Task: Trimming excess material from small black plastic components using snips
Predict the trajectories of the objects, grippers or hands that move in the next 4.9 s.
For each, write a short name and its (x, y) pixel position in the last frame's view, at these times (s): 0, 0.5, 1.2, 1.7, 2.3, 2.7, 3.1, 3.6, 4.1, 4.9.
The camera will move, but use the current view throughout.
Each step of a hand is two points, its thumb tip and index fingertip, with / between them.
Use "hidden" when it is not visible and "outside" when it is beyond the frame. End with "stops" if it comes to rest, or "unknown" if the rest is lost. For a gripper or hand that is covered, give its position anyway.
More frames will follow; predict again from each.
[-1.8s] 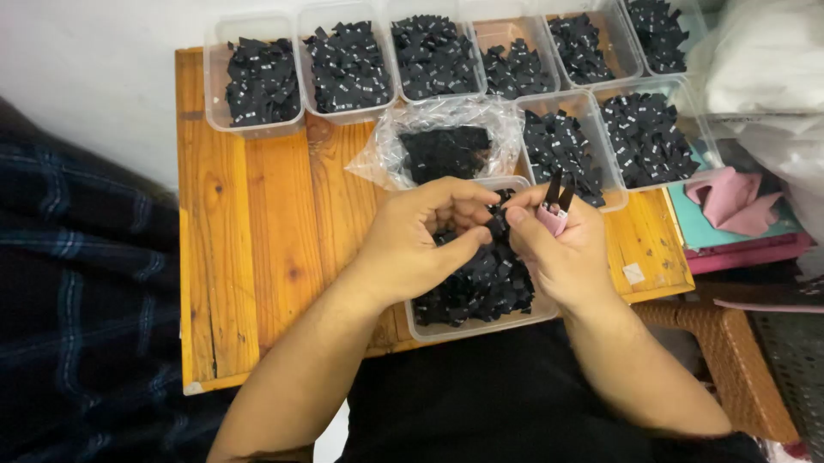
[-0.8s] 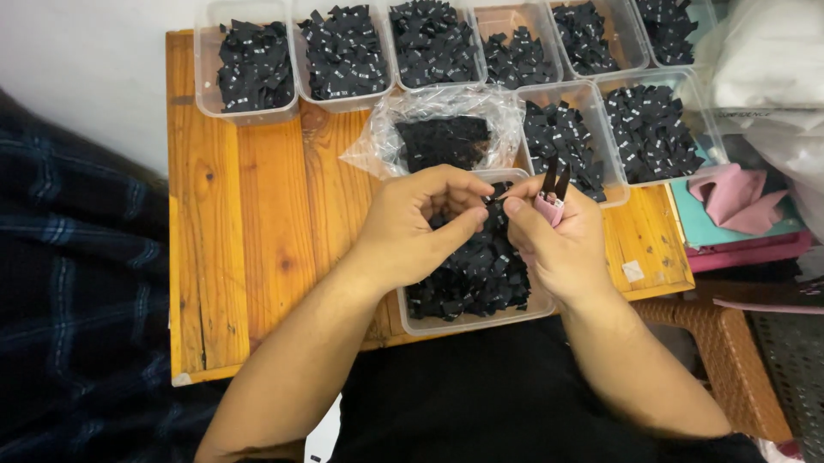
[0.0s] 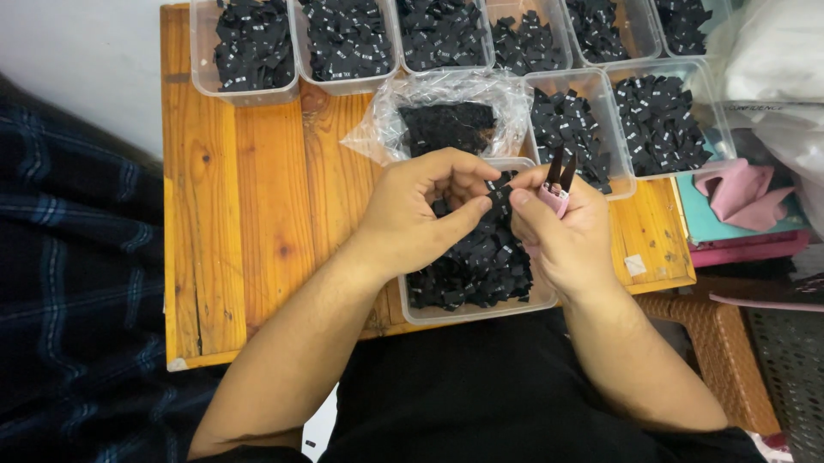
left hand: (488, 199)/(495, 172) (491, 202)/(498, 176) (496, 200)/(499, 177) (496, 203)/(500, 180) (496, 202)/(499, 181) stops

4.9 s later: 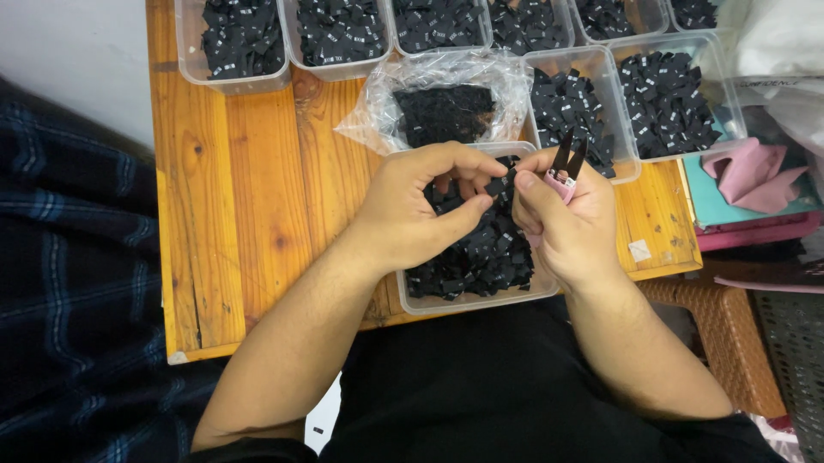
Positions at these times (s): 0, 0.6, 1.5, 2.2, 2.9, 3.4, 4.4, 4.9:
left hand: (491, 198)/(500, 172) (488, 196)/(506, 189) (494, 198)/(501, 155) (493, 191)/(499, 155) (492, 187)/(499, 155) (492, 189)/(500, 162) (491, 185)/(491, 182) (491, 188)/(490, 185)
right hand: (521, 176)/(517, 173) (511, 181)/(507, 178) (502, 183)/(505, 175) stops

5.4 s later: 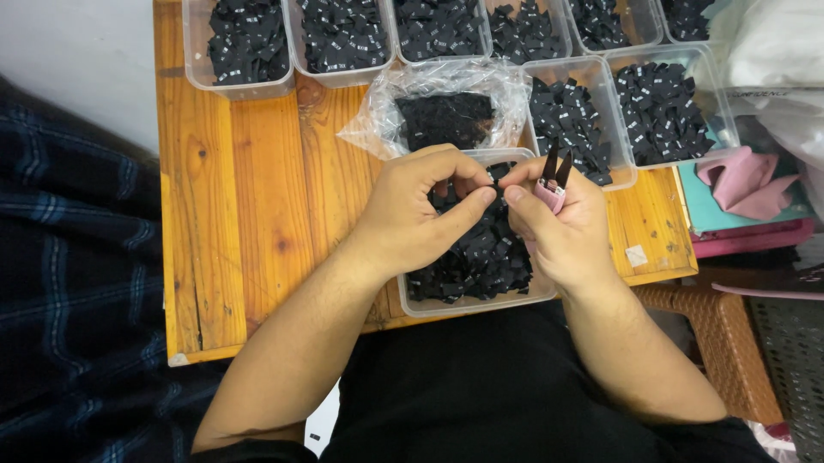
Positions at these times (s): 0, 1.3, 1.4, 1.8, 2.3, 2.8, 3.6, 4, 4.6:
pink thread snips with black blades: (550, 193) (491, 194) (491, 194) (491, 193) (493, 190) (491, 193) (488, 190) (495, 189) (488, 193)
small black label with white print: (496, 185) (472, 174) stops
left hand: (491, 191)/(489, 188) (469, 172)/(472, 169) (468, 175)/(474, 171) (470, 177)/(473, 176) stops
right hand: (506, 191)/(504, 181) (493, 197)/(480, 209) (491, 196)/(478, 206) (493, 193)/(478, 210) (501, 190)/(482, 214) (493, 190)/(478, 211) (492, 187)/(481, 210) (504, 190)/(485, 218) (491, 191)/(479, 208)

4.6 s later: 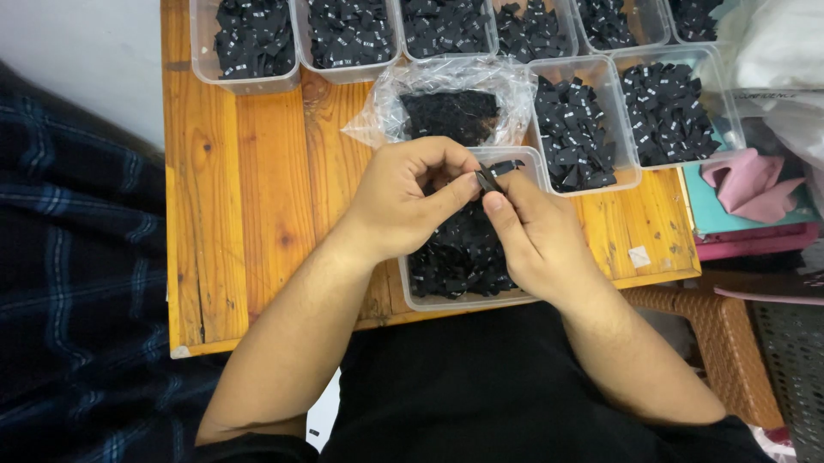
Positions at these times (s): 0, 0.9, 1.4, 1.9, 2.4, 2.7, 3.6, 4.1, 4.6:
pink thread snips with black blades: (493, 190) (494, 189) (495, 190) (489, 192) (488, 192) (616, 209) hidden hidden hidden
small black label with white print: (479, 175) (478, 175) (479, 174) (470, 179) (471, 178) (487, 175) (470, 154) (460, 154) (453, 149)
left hand: (472, 177)/(477, 179) (472, 178)/(477, 180) (476, 177)/(481, 179) (472, 184)/(471, 185) (471, 184)/(472, 183) (475, 175)/(483, 170) (465, 158)/(466, 152) (448, 153)/(468, 139) (455, 148)/(458, 138)
right hand: (496, 189)/(483, 205) (498, 188)/(484, 207) (501, 186)/(489, 210) (496, 194)/(484, 212) (494, 193)/(487, 216) (582, 203)/(565, 191) unknown

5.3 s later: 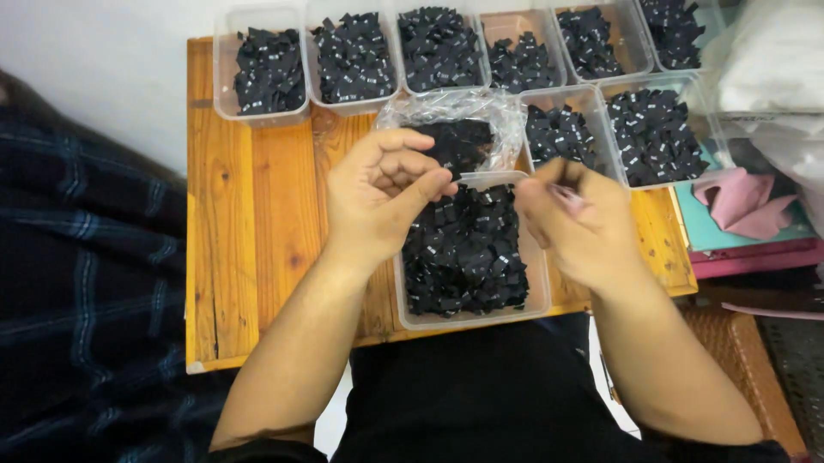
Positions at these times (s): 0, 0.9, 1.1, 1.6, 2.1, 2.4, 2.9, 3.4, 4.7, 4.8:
pink thread snips with black blades: (566, 198) (529, 196) (526, 198) (546, 124) (555, 46) (572, 49) (516, 183) (479, 190) (473, 178) (476, 179)
small black label with white print: (452, 175) (466, 189) (467, 189) hidden hidden hidden hidden hidden hidden hidden
left hand: (448, 175)/(431, 144) (461, 199)/(452, 169) (459, 199)/(454, 169) (457, 189)/(447, 153) (416, 156)/(411, 137) (401, 149)/(397, 132) (390, 145)/(389, 136) (372, 140)/(374, 135) (426, 186)/(427, 183) (428, 183)/(428, 181)
right hand: (523, 185)/(530, 200) (470, 209)/(484, 148) (471, 209)/(493, 138) (511, 141)/(516, 72) (554, 71)/(542, 7) (536, 64)/(543, 62) (481, 199)/(508, 196) (470, 204)/(472, 175) (449, 192)/(456, 175) (451, 195)/(460, 176)

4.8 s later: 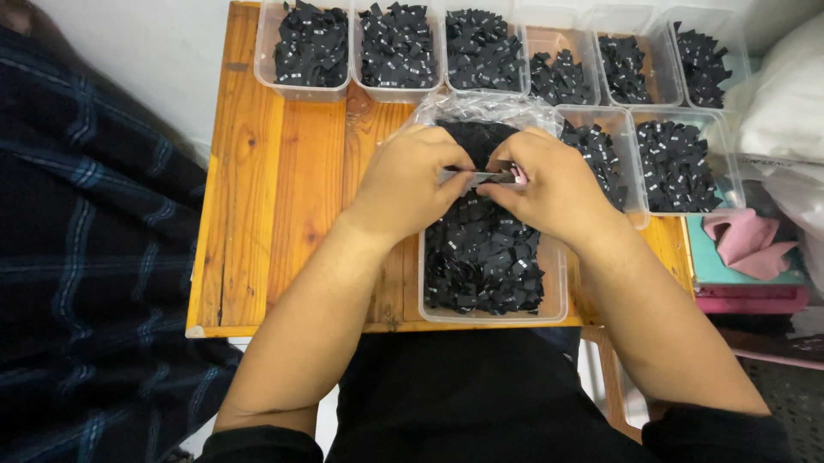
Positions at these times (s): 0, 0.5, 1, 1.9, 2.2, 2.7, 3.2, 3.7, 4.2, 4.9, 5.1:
pink thread snips with black blades: (514, 176) (557, 185) (568, 184) (561, 189) (556, 187) (552, 192) (526, 206) (529, 207) (530, 205) (528, 206) (524, 207)
small black label with white print: (472, 184) (503, 182) (511, 186) (508, 183) (512, 188) (513, 198) (508, 160) (510, 160) (508, 159) stops
left hand: (469, 173)/(470, 171) (494, 189)/(501, 178) (504, 201)/(508, 172) (499, 189)/(509, 166) (499, 193)/(512, 178) (517, 202)/(522, 188) (497, 169)/(497, 159) (501, 170)/(505, 164) (500, 169)/(501, 162) (487, 159)/(496, 155) (490, 163)/(500, 159)
right hand: (485, 190)/(498, 171) (515, 187)/(516, 165) (524, 177)/(527, 176) (521, 180)/(523, 179) (520, 182)/(522, 184) (520, 189)/(510, 194) (522, 207)/(497, 200) (518, 205)/(498, 205) (510, 203)/(509, 173) (519, 205)/(507, 171) (522, 208)/(504, 171)

